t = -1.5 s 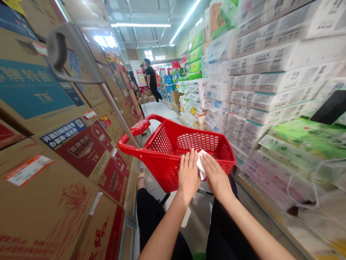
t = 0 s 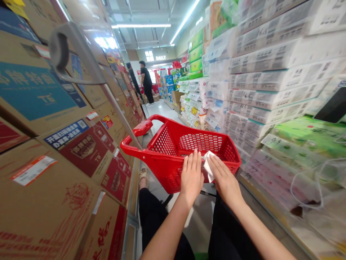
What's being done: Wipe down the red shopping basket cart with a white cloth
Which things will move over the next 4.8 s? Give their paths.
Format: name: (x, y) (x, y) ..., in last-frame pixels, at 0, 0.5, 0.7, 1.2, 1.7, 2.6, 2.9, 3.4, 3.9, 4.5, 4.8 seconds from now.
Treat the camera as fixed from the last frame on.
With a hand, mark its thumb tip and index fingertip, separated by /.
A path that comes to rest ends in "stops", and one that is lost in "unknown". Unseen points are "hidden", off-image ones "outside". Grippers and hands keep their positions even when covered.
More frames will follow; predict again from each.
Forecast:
white cloth: (209, 165) (214, 166) (206, 167) (185, 164) (197, 166) (181, 165) (165, 163) (185, 168) (171, 165) (165, 164) (188, 166)
left hand: (202, 173)/(202, 153) (203, 173)/(203, 154) (199, 173)/(199, 154) (181, 169)/(181, 152) (182, 171)/(181, 153) (163, 167)/(163, 148) (160, 164)/(160, 148) (162, 170)/(165, 153) (158, 169)/(163, 152) (160, 168)/(162, 152) (166, 170)/(168, 153)
right hand: (219, 175)/(210, 160) (223, 176)/(214, 159) (217, 177)/(207, 162) (195, 171)/(186, 156) (208, 174)/(198, 158) (190, 173)/(178, 159) (172, 169)/(160, 156) (195, 174)/(182, 160) (182, 170)/(168, 158) (174, 170)/(161, 157) (196, 174)/(185, 161)

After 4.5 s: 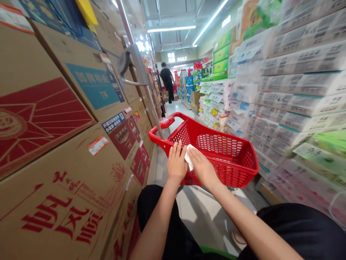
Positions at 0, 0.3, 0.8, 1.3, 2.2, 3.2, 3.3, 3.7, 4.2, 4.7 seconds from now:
red shopping basket cart: (203, 150) (202, 150) (201, 150) (200, 150) (200, 149) (198, 149) (199, 148) (198, 149) (196, 148) (190, 147)
white cloth: (189, 157) (211, 162) (218, 165) (216, 164) (205, 161) (221, 161) (219, 162) (232, 164) (240, 169) (216, 172)
left hand: (183, 160)/(187, 147) (188, 163)/(192, 148) (194, 167)/(196, 150) (194, 168)/(196, 151) (201, 168)/(201, 151) (213, 172)/(216, 155) (211, 172)/(215, 155) (212, 173)/(218, 156) (207, 170)/(213, 155) (210, 176)/(212, 158)
right hand: (196, 163)/(187, 150) (218, 171)/(208, 157) (227, 174)/(217, 159) (228, 176)/(216, 160) (211, 168)/(202, 154) (228, 172)/(221, 156) (227, 173)/(219, 157) (240, 177)/(232, 159) (249, 178)/(240, 162) (223, 179)/(214, 166)

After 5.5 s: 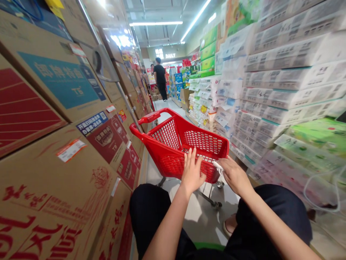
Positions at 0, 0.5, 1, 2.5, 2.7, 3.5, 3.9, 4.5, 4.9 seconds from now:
red shopping basket cart: (182, 147) (187, 146) (191, 143) (195, 143) (195, 143) (191, 141) stops
white cloth: (218, 167) (215, 177) (194, 164) (212, 171) (209, 171) (209, 165) (205, 166) (217, 161) (208, 166)
left hand: (200, 174)/(203, 159) (195, 172)/(199, 156) (191, 167)/(190, 147) (195, 170)/(203, 153) (194, 169)/(203, 155) (196, 181)/(197, 159) (210, 188)/(198, 158) (212, 187)/(199, 157) (204, 184)/(200, 158)
right hand: (223, 169)/(213, 163) (222, 180)/(212, 169) (203, 171)/(191, 161) (221, 184)/(211, 170) (218, 181)/(207, 169) (218, 175)/(207, 162) (212, 177)/(203, 164) (228, 173)/(216, 160) (217, 178)/(206, 165)

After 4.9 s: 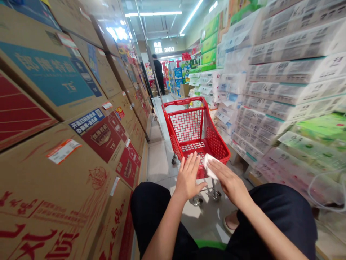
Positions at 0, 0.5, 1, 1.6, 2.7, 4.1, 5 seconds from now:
red shopping basket cart: (194, 138) (194, 138) (194, 137) (195, 139) (203, 142) (203, 141) (200, 141)
white cloth: (210, 165) (206, 167) (205, 166) (219, 161) (201, 167) (198, 164) (196, 167)
left hand: (206, 184)/(201, 157) (203, 183)/(200, 158) (205, 183)/(203, 157) (201, 176)/(197, 156) (203, 186)/(194, 162) (197, 184)/(188, 158) (200, 184)/(193, 160)
right hand: (220, 178)/(208, 165) (216, 179)/(204, 165) (214, 177)/(202, 164) (223, 167)/(215, 159) (212, 176)/(200, 164) (209, 173)/(196, 163) (209, 175)/(195, 165)

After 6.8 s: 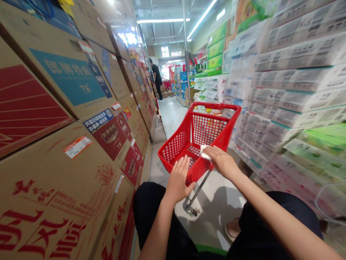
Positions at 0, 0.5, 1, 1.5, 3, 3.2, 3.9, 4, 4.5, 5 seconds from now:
red shopping basket cart: (198, 143) (198, 144) (197, 145) (198, 145) (202, 146) (203, 147) (215, 151) stops
white cloth: (205, 152) (196, 170) (201, 161) (208, 152) (205, 152) (203, 154) (215, 156) (203, 162) (217, 157) (235, 150)
left hand: (193, 182)/(191, 159) (200, 182)/(192, 157) (200, 186)/(192, 160) (202, 186)/(195, 160) (195, 182)/(191, 161) (192, 183)/(189, 162) (195, 172)/(190, 155) (195, 172)/(191, 154) (199, 174)/(195, 157) (199, 174)/(196, 157)
right hand: (212, 159)/(202, 152) (201, 178)/(189, 169) (211, 168)/(197, 161) (214, 157)/(204, 151) (210, 157)/(201, 152) (210, 159)/(200, 156) (221, 166)/(212, 152) (211, 171)/(202, 157) (224, 169)/(217, 155) (243, 165)/(235, 149)

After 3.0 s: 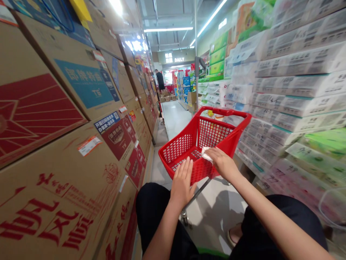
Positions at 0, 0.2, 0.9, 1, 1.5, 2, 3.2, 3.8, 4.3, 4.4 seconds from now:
red shopping basket cart: (203, 147) (205, 149) (217, 153) (217, 153) (218, 153) (218, 153) (216, 153) (214, 152) stops
white cloth: (206, 154) (205, 156) (216, 157) (204, 163) (218, 158) (236, 152) (244, 150) (253, 146) (234, 153) (252, 147)
left hand: (196, 182)/(193, 161) (193, 183)/(191, 163) (197, 173)/(192, 156) (197, 173)/(193, 155) (201, 175)/(196, 158) (201, 175)/(197, 158) (192, 171)/(192, 158) (209, 171)/(211, 153) (211, 174)/(212, 155) (211, 175)/(212, 156)
right hand: (212, 159)/(203, 154) (211, 160)/(202, 157) (222, 167)/(213, 154) (212, 172)/(203, 158) (225, 170)/(217, 156) (243, 166)/(236, 151) (254, 160)/(243, 147) (262, 159)/(252, 144) (245, 165)/(232, 152) (260, 162)/(249, 146)

